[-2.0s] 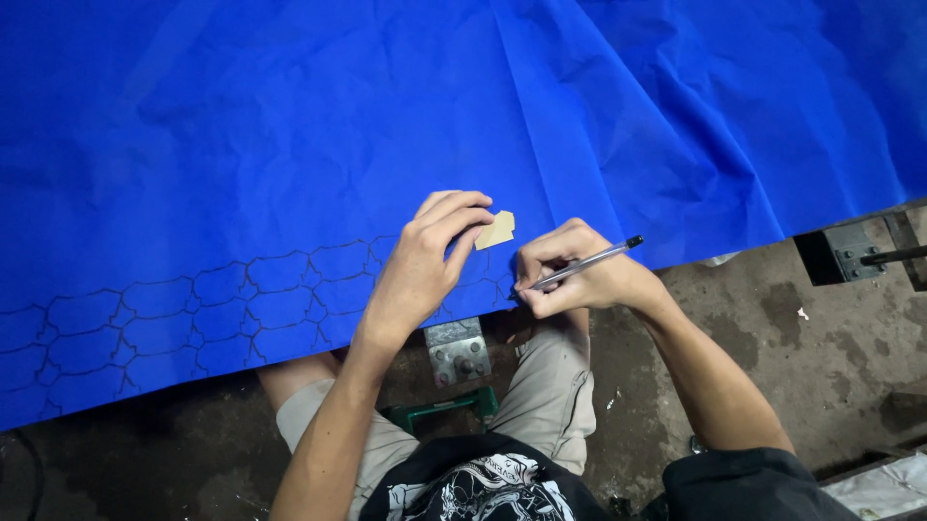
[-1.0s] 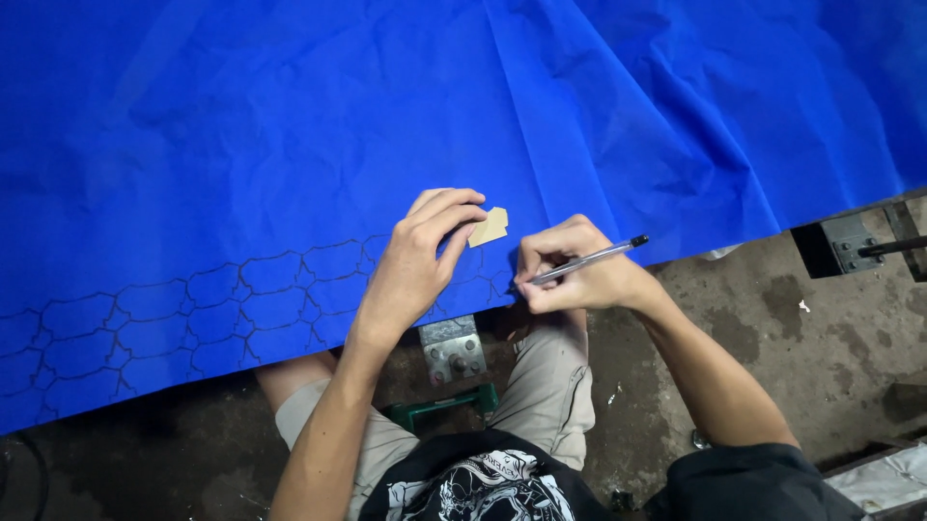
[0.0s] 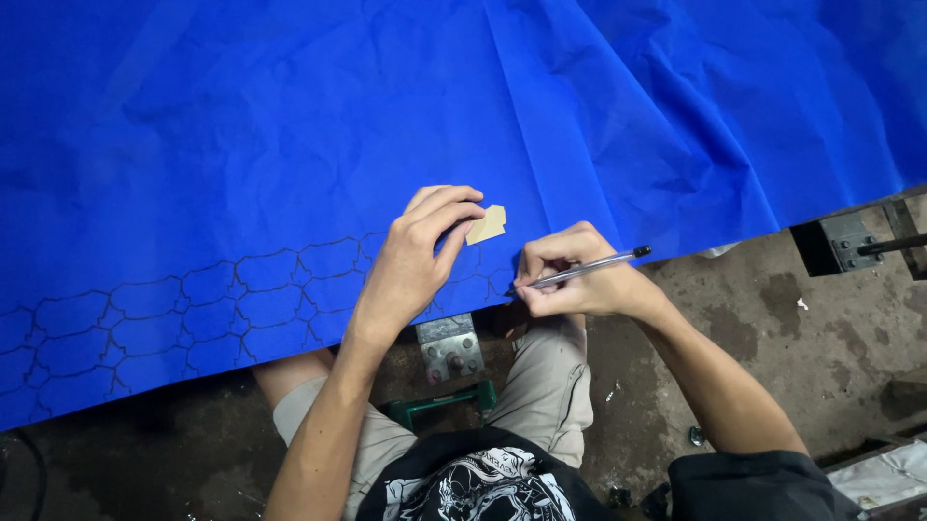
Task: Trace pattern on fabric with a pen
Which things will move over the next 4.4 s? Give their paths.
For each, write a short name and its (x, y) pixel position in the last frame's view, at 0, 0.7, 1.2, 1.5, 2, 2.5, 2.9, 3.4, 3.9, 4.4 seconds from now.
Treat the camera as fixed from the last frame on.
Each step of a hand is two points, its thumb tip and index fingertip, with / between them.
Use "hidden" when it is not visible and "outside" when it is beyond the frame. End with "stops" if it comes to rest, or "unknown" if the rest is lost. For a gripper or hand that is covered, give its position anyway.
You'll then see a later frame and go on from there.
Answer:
small beige cardboard template: (485, 224) (486, 224) (486, 224) (486, 224) (486, 224) (486, 224) (487, 224) (503, 244) (485, 227) (504, 235)
clear ballpoint pen with black end: (578, 271) (578, 279) (579, 279) (578, 279) (581, 279) (580, 281) (610, 238) (624, 231) (624, 241) (623, 257)
left hand: (470, 220)/(485, 218) (471, 221)/(486, 218) (471, 220)/(486, 218) (472, 222)/(486, 218) (472, 221)/(486, 219) (470, 220)/(485, 218) (476, 223)/(488, 218) (504, 261)/(510, 234) (496, 245)/(492, 229) (500, 254)/(510, 243)
right hand: (510, 295)/(534, 292) (509, 295)/(542, 297) (510, 296)/(545, 298) (509, 294)/(546, 296) (509, 293)/(547, 297) (510, 294)/(546, 299) (540, 240)/(546, 242) (559, 214)/(552, 204) (552, 235)/(555, 218) (560, 279)/(565, 272)

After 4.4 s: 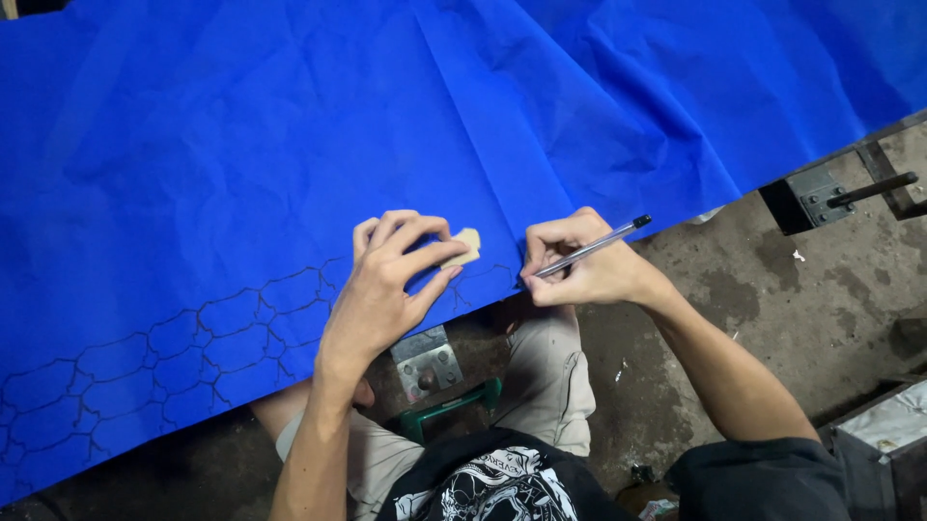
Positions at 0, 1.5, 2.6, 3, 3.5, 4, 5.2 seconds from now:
clear ballpoint pen with black end: (584, 252) (589, 241) (543, 253) stops
left hand: (458, 269)/(466, 256) (455, 265)/(458, 243) (458, 249)/(450, 245) (454, 254)/(452, 251) (453, 244)/(452, 239) (454, 256)/(453, 247) (453, 252)/(451, 249)
right hand: (524, 283)/(528, 275) (524, 219)/(497, 231) (481, 265)/(474, 250) (480, 271)/(475, 255) (478, 261)/(472, 243) (482, 266)/(476, 253) (477, 270)/(473, 256)

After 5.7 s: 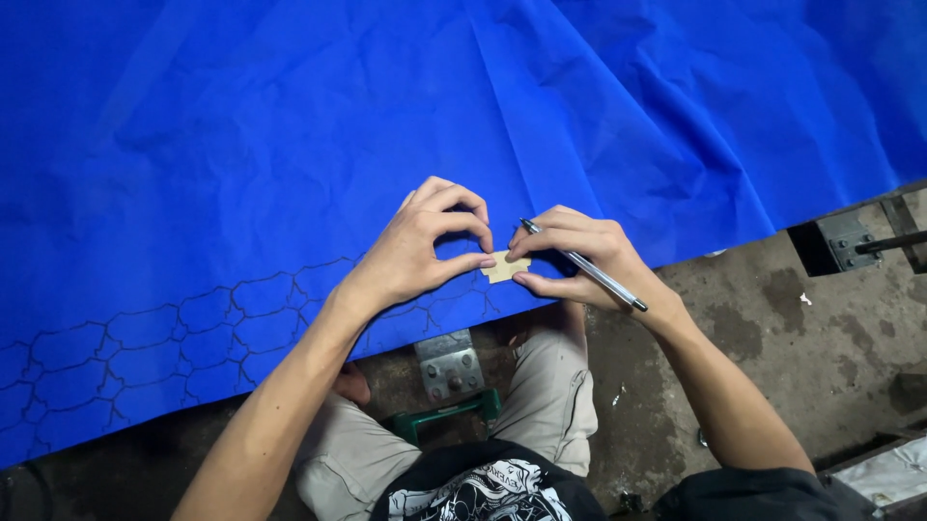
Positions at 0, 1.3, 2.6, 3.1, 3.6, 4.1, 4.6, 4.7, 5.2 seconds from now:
clear ballpoint pen with black end: (582, 263) (594, 258) (591, 256) (589, 256) (645, 242) (619, 250) (609, 253) stops
left hand: (493, 264)/(486, 254) (492, 265)/(486, 255) (491, 262)/(486, 254) (490, 269)/(503, 275) (496, 269)/(501, 277) (499, 269)/(504, 277) (499, 271)/(507, 275) (499, 271)/(505, 276) (505, 282)/(510, 281)
right hand: (515, 275)/(512, 258) (523, 266)/(519, 254) (518, 266)/(519, 253) (518, 268)/(519, 249) (590, 215)/(549, 203) (553, 271)/(552, 253) (541, 268)/(551, 262) stops

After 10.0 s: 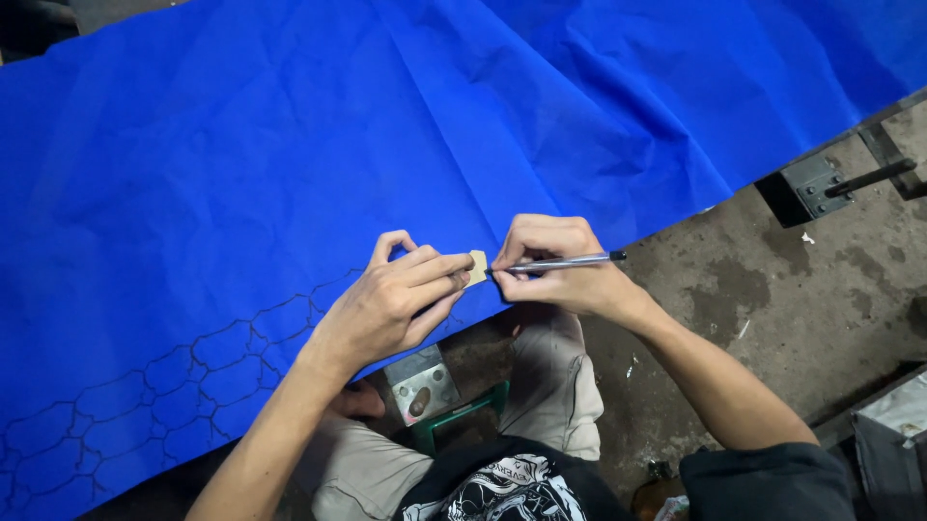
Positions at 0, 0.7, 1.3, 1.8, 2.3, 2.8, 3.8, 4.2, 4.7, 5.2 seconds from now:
left hand: (462, 290)/(455, 294) (461, 289)/(455, 293) (457, 307)/(475, 287) (451, 310)/(471, 283) (451, 314)/(473, 283) (451, 314)/(472, 281) (455, 308)/(480, 267) stops
right hand: (487, 270)/(502, 276) (488, 271)/(506, 274) (488, 269)/(509, 273) (486, 270)/(505, 275) (484, 269)/(502, 271) (487, 260)/(505, 257) stops

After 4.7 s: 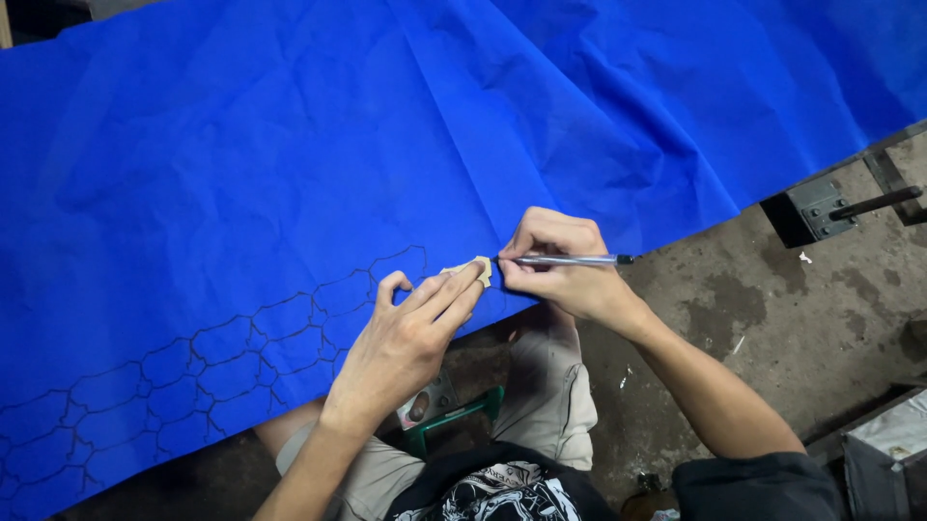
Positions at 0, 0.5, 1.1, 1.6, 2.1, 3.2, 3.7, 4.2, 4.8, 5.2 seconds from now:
clear ballpoint pen with black end: (562, 259) (562, 264) (566, 263) (562, 265) (562, 266) (551, 218) (555, 226) stops
left hand: (464, 314)/(489, 276) (464, 314)/(489, 275) (466, 316)/(489, 279) (466, 316)/(489, 279) (465, 315)/(490, 277) (463, 320)/(482, 280) (486, 335)/(485, 278) (463, 319)/(484, 274) stops
right hand: (493, 258)/(511, 264) (490, 262)/(514, 268) (492, 271)/(516, 277) (491, 262)/(515, 268) (491, 263)/(515, 271) (492, 246)/(506, 240) (487, 245)/(509, 247) (486, 244)/(507, 247) (489, 251)/(518, 250) (484, 251)/(517, 252)

